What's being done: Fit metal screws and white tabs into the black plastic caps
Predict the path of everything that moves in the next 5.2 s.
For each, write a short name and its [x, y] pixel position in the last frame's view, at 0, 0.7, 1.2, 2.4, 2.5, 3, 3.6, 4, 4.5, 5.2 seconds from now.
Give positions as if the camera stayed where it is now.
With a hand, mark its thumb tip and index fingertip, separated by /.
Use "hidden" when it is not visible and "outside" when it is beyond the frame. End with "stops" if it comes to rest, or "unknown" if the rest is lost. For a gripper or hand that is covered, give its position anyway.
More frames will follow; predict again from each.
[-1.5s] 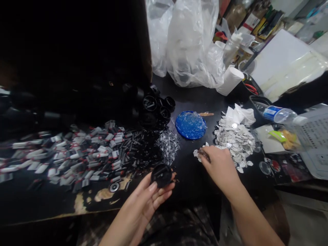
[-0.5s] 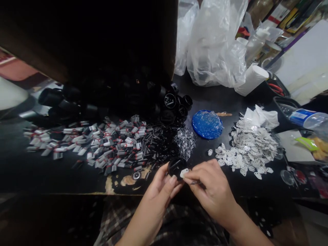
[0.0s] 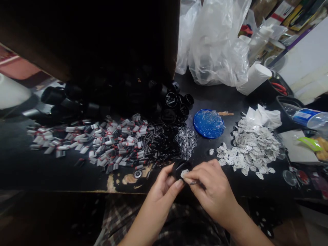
round black plastic cap: hidden hidden hidden [148, 171] [145, 173] [109, 172] [119, 170] [115, 159] [127, 160] [157, 164]
small metal screwdriver: [195, 182] [193, 194] [180, 182] [168, 167] [161, 169] [137, 145] [150, 165] [155, 137] [162, 154] [218, 130]
small grey and red insert: hidden hidden hidden hidden hidden hidden hidden [134, 155] [147, 156] [209, 128]
left hand: [181, 177]/[180, 164] [181, 174]/[181, 171] [44, 225]/[37, 210] [141, 182]/[144, 163] [140, 182]/[146, 165] [103, 170]/[108, 161] [116, 170]/[123, 159] [114, 158]/[117, 150] [124, 158]/[131, 152] [157, 163]/[153, 154]
right hand: [192, 178]/[186, 180] [188, 183]/[182, 188] [168, 183]/[161, 187] [155, 170]/[155, 168] [150, 177]/[148, 173] [133, 147]/[138, 143] [140, 166]/[140, 167] [154, 135]/[155, 137] [154, 153]/[151, 154] [213, 127]/[215, 128]

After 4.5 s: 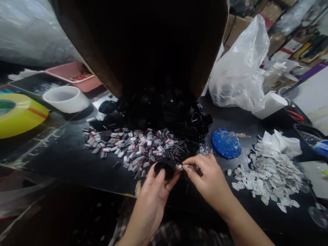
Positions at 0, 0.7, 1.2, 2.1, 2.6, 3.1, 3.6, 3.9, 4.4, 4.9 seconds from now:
round black plastic cap: [165, 169] [184, 176] [183, 175] [192, 181] [196, 195] [189, 209] [170, 177] [181, 179] [176, 183] [192, 191]
small metal screwdriver: [193, 167] [239, 151] [238, 151] [222, 177] [221, 192] [213, 201] [192, 179] [200, 185] [224, 212] [217, 203]
small grey and red insert: [180, 167] [230, 148] [228, 147] [204, 175] [207, 192] hidden hidden hidden hidden hidden
left hand: [163, 167]/[167, 162] [186, 175]/[180, 166] [184, 173]/[180, 164] [189, 177]/[190, 170] [194, 188]/[198, 184] [187, 201]/[191, 198] [169, 175]/[172, 170] [180, 176]/[181, 170] [176, 179]/[178, 174] [191, 187]/[192, 182]
right hand: [186, 166]/[183, 166] [234, 148]/[235, 149] [231, 147]/[231, 149] [207, 175]/[207, 176] [211, 205]/[203, 192] [197, 206]/[197, 210] [191, 178]/[192, 180] [196, 182]/[195, 185] [215, 208]/[208, 207] [209, 198]/[204, 193]

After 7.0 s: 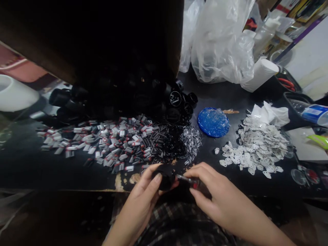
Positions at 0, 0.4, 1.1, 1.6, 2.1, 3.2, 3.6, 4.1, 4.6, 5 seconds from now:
round black plastic cap: [165, 178] [172, 183] [167, 173] [169, 172] [181, 170] [185, 172] [186, 174] [187, 174] [181, 169] [170, 174]
small metal screwdriver: [188, 180] [193, 186] [191, 165] [195, 174] [200, 179] [200, 186] [197, 186] [196, 185] [228, 167] [206, 178]
left hand: [164, 171]/[165, 165] [169, 184]/[173, 176] [166, 170]/[168, 163] [170, 170]/[171, 161] [178, 179]/[174, 165] [183, 177]/[186, 168] [184, 179]/[186, 168] [188, 182]/[189, 170] [174, 172]/[185, 168] [170, 171]/[174, 171]
right hand: [194, 189]/[182, 181] [193, 189]/[190, 194] [192, 163]/[191, 167] [190, 171]/[186, 173] [191, 171]/[188, 175] [195, 176]/[192, 182] [192, 174]/[190, 181] [194, 176]/[191, 182] [221, 166]/[219, 164] [198, 177]/[198, 176]

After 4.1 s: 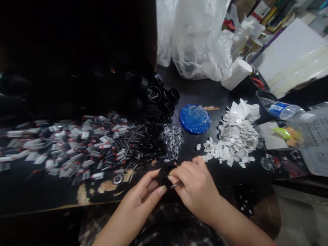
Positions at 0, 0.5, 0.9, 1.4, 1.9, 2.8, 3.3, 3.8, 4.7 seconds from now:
round black plastic cap: [167, 175] [159, 171] [147, 177] [148, 170] [156, 170] [146, 187] hidden hidden hidden
round black plastic cap: hidden hidden hidden hidden hidden hidden hidden [26, 123] [69, 187]
small metal screwdriver: [176, 185] [209, 163] [187, 177] [179, 179] [175, 190] [166, 200] [145, 217] [132, 191] [115, 158]
flat white tab: hidden hidden [176, 176] [164, 172] [163, 177] [149, 191] hidden hidden hidden
left hand: [167, 184]/[169, 171] [152, 175]/[164, 169] [147, 175]/[151, 174] [145, 170]/[151, 165] [149, 177]/[151, 165] [138, 193]/[140, 185] [26, 149]/[32, 134] [37, 122]/[31, 114] [57, 189]/[73, 172]
right hand: [173, 176]/[171, 183] [203, 163]/[201, 161] [179, 177]/[178, 176] [169, 176]/[165, 177] [171, 181]/[161, 181] [152, 201]/[148, 208] [129, 217]/[118, 228] unknown

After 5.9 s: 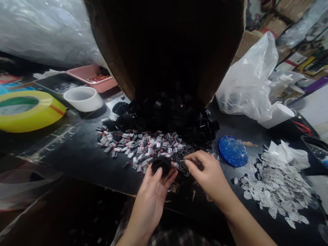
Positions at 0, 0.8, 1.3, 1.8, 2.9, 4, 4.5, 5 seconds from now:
round black plastic cap: [161, 167] [182, 178] [187, 178] [192, 178] [204, 188] [178, 190] [191, 189] [195, 199]
small metal screwdriver: [196, 163] [209, 181] [245, 162] [246, 163] [234, 192] [199, 189] [219, 202] [222, 196]
small grey and red insert: [175, 165] [200, 178] [236, 160] [236, 159] [217, 184] hidden hidden hidden
left hand: [162, 166]/[162, 162] [187, 177]/[182, 170] unknown
right hand: [186, 161]/[184, 162] [203, 180]/[204, 181] [239, 159]/[239, 161] [240, 160]/[240, 161] [223, 186]/[220, 184] [197, 188]/[198, 189] [206, 194]/[201, 187] [207, 194]/[205, 192]

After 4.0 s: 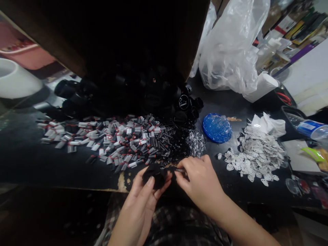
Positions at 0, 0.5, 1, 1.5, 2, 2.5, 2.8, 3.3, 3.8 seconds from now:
round black plastic cap: [155, 176] [167, 174] [173, 184] [172, 185] [172, 186] [162, 179] [160, 180] [165, 203] [184, 195]
small metal screwdriver: [181, 171] [198, 183] [201, 177] [201, 190] [203, 188] [187, 181] [183, 185] [194, 201] [215, 172]
left hand: [154, 174]/[157, 165] [167, 174]/[168, 172] [167, 178]/[171, 169] [169, 179]/[173, 171] [172, 180]/[175, 174] [163, 173]/[165, 170] [160, 174]/[162, 169] [167, 199]/[164, 187] [186, 198]/[190, 186]
right hand: [178, 171]/[179, 172] [185, 176]/[179, 171] [185, 177]/[182, 176] [186, 186]/[184, 185] [186, 187]/[185, 186] [187, 188]/[180, 179] [185, 193]/[177, 193] [201, 198]/[190, 210] [220, 181]/[208, 171]

